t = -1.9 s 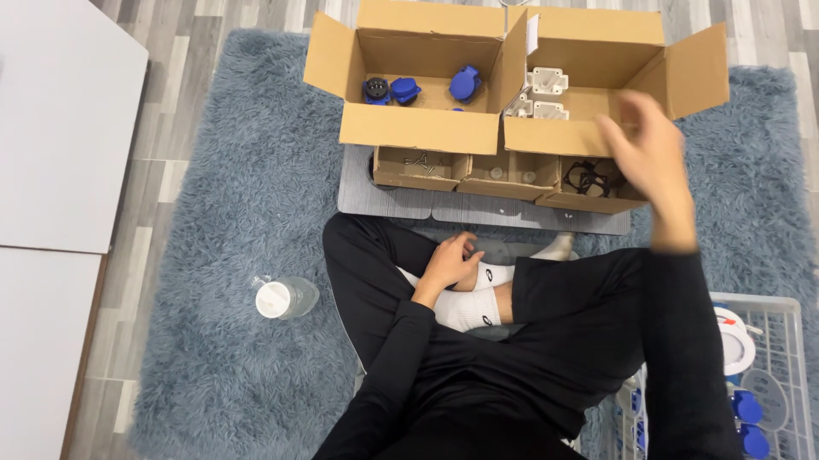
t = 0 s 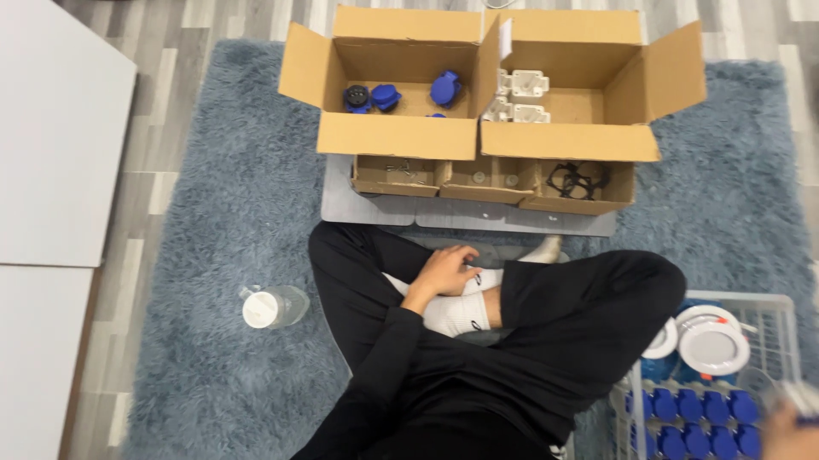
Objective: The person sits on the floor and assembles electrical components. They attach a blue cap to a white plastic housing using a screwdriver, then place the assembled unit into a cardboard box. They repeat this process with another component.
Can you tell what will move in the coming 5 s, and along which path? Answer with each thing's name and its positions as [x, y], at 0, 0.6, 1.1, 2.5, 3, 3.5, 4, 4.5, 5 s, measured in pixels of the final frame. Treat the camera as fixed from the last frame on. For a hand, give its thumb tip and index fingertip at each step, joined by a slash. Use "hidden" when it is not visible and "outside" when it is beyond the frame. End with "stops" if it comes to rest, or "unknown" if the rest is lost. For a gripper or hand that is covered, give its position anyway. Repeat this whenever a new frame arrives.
white socket housing with blue cap: [799, 400] [486, 237] [449, 216] [447, 216] [449, 216] [448, 212] [445, 214] stops
left hand: [476, 271]/[475, 255] [479, 263]/[476, 216] [448, 233]/[440, 205] [447, 214]/[450, 206] [459, 213]/[440, 211] [443, 216]/[446, 204] [439, 214]/[449, 201] [447, 218]/[443, 201] [450, 222]/[438, 204]
right hand: [789, 393]/[808, 397] [483, 257]/[493, 222] [508, 231]/[517, 217] [488, 227]/[488, 218] [453, 231]/[462, 200] [444, 231]/[461, 198] stops

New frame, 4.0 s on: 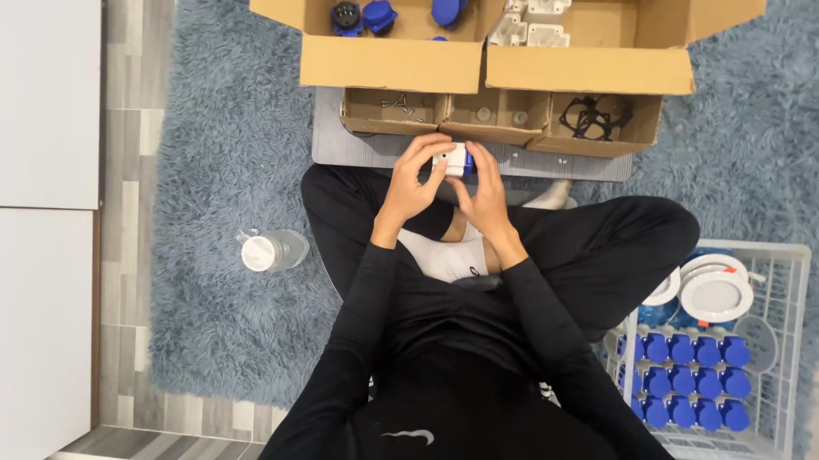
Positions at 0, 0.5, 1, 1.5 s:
left hand: [445, 160]/[456, 145] [454, 165]/[449, 145] [457, 170]/[444, 149] [463, 155]/[464, 148]

